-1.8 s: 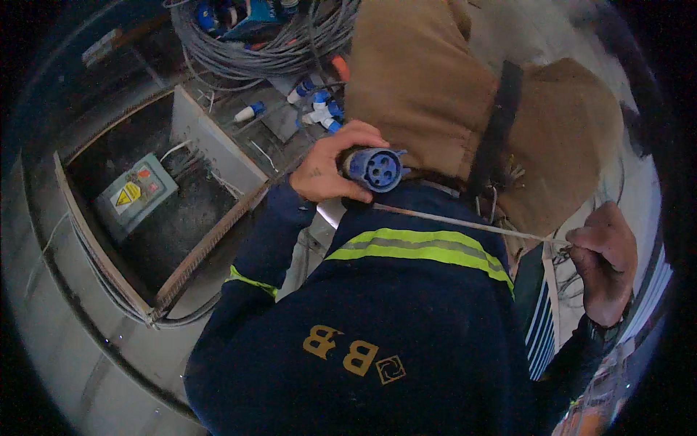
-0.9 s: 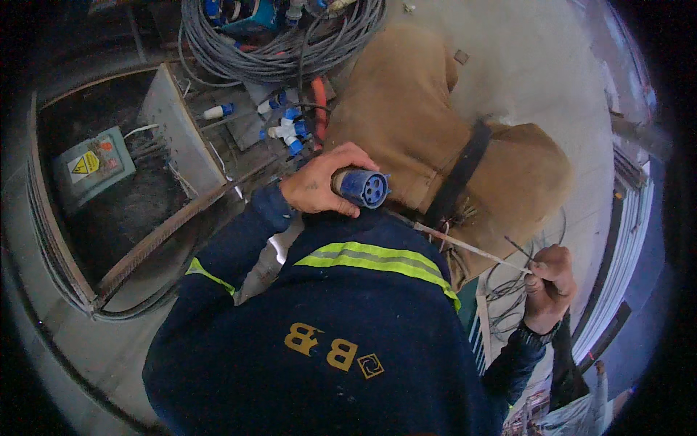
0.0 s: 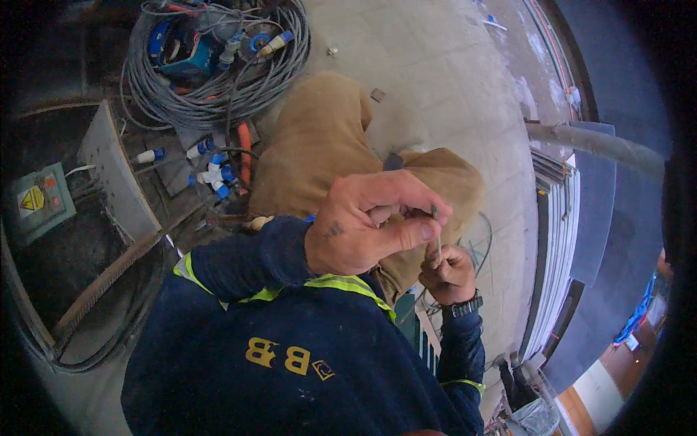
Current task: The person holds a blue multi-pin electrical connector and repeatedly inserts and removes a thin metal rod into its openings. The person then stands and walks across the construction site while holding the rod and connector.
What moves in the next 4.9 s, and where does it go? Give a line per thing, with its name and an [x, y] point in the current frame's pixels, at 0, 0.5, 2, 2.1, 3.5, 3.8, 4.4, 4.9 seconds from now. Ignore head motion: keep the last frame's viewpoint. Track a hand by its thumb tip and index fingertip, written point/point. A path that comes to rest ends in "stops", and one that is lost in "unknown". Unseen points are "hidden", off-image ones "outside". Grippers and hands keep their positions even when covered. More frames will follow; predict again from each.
thin metal rod: [439, 244] [425, 252] [419, 249] [418, 251] [417, 253] [399, 257] [392, 238] [391, 223]
left hand: [423, 236]/[438, 213] [429, 238]/[437, 208] [424, 219]/[435, 203] [426, 221]/[437, 203] [416, 196]/[432, 202] [409, 210]/[414, 205] [381, 208]/[384, 196] [376, 185]/[378, 172]
right hand: [446, 263]/[433, 266] [421, 265]/[412, 269] [412, 266]/[402, 268] [409, 268]/[398, 271] [406, 299]/[391, 306] [399, 294]/[384, 300] [399, 278]/[386, 284] [397, 266]/[389, 267]

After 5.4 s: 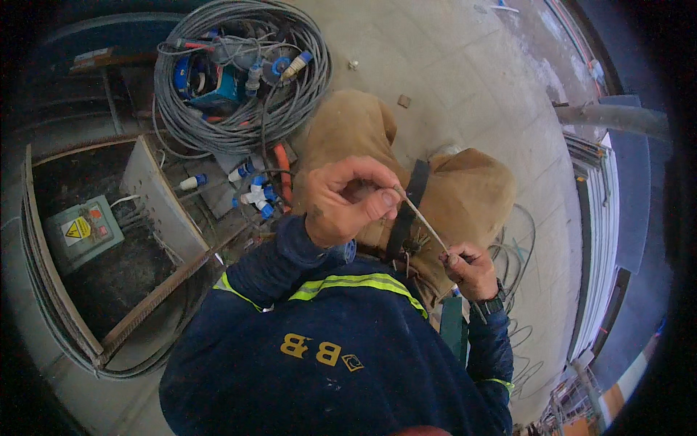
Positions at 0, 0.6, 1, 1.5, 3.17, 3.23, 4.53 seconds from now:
blue multi-pin electrical connector: [343, 252] [344, 246] [257, 172] hidden hidden hidden hidden
thin metal rod: [425, 221] [490, 220] [544, 159] hidden hidden hidden [620, 381]
left hand: [389, 194]/[389, 184] [342, 275]/[353, 248] [266, 188]/[259, 166] [282, 118]/[283, 115] unknown
right hand: [449, 256]/[445, 257] [499, 221]/[489, 222] [542, 207]/[535, 199] [513, 163]/[509, 160] unknown

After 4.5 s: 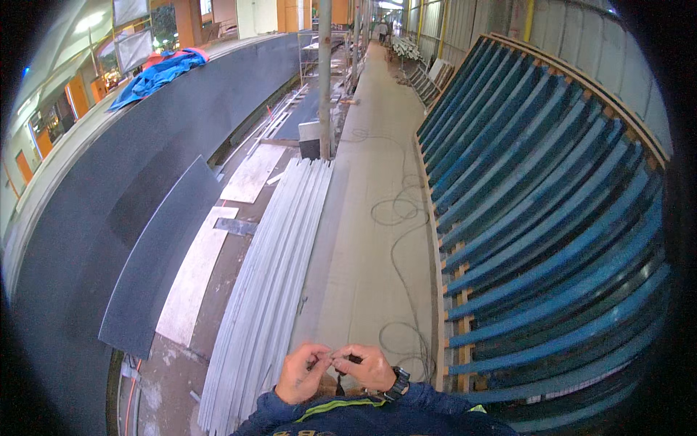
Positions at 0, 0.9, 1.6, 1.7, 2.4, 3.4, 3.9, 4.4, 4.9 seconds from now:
thin metal rod: [332, 356] [349, 164] [374, 114] [373, 113] [391, 90] [393, 72] [401, 71] [400, 70] [388, 67]
left hand: [326, 359]/[327, 351] [322, 172]/[323, 176] [356, 108]/[355, 108] [357, 106]/[357, 106] [378, 84]/[378, 85] [383, 67]/[384, 68] [394, 66]/[393, 67] [394, 66]/[394, 68] [388, 65]/[388, 68]
right hand: [335, 362]/[332, 356] [376, 156]/[376, 159] [391, 120]/[391, 123] [391, 118]/[392, 121] [403, 95]/[403, 97] [402, 76]/[402, 78] [410, 76]/[411, 77] [407, 71]/[408, 72] [389, 66]/[390, 66]

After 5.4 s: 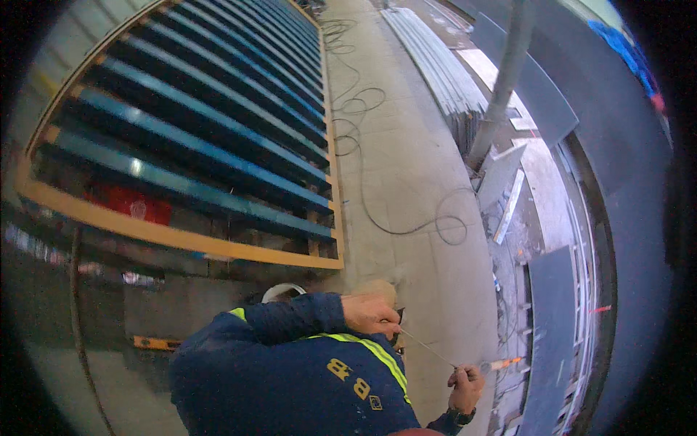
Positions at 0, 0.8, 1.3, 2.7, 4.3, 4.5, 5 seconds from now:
thin metal rod: [427, 348] [328, 391] [265, 387] [245, 399] [321, 152] [330, 136] [380, 59]
left hand: [392, 331]/[388, 331] [292, 399]/[296, 398] [248, 400]/[251, 401] [219, 407]/[221, 412] [295, 172]/[297, 176] [304, 149]/[305, 154] [356, 62]/[355, 67]
right hand: [459, 368]/[456, 373] [374, 383]/[379, 385] [333, 343]/[338, 342] [253, 324]/[259, 311] [345, 125]/[346, 128] [358, 110]/[358, 115] [401, 55]/[402, 60]

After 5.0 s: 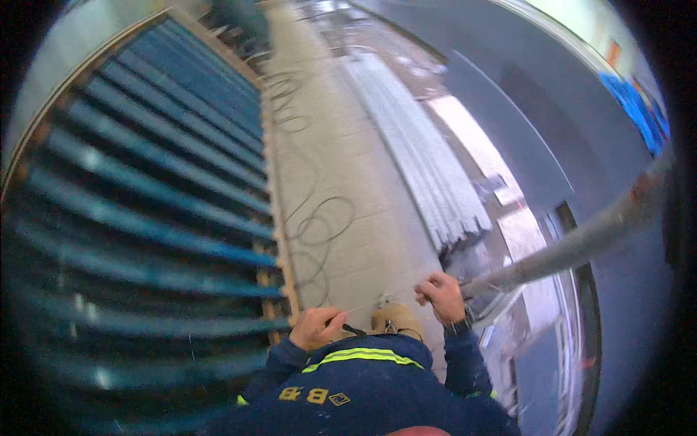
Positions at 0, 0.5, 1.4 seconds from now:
left hand: [338, 319]/[337, 319] [320, 155]/[323, 157] [242, 72]/[243, 77]
right hand: [416, 285]/[414, 289] [381, 120]/[379, 125] [343, 39]/[343, 41]

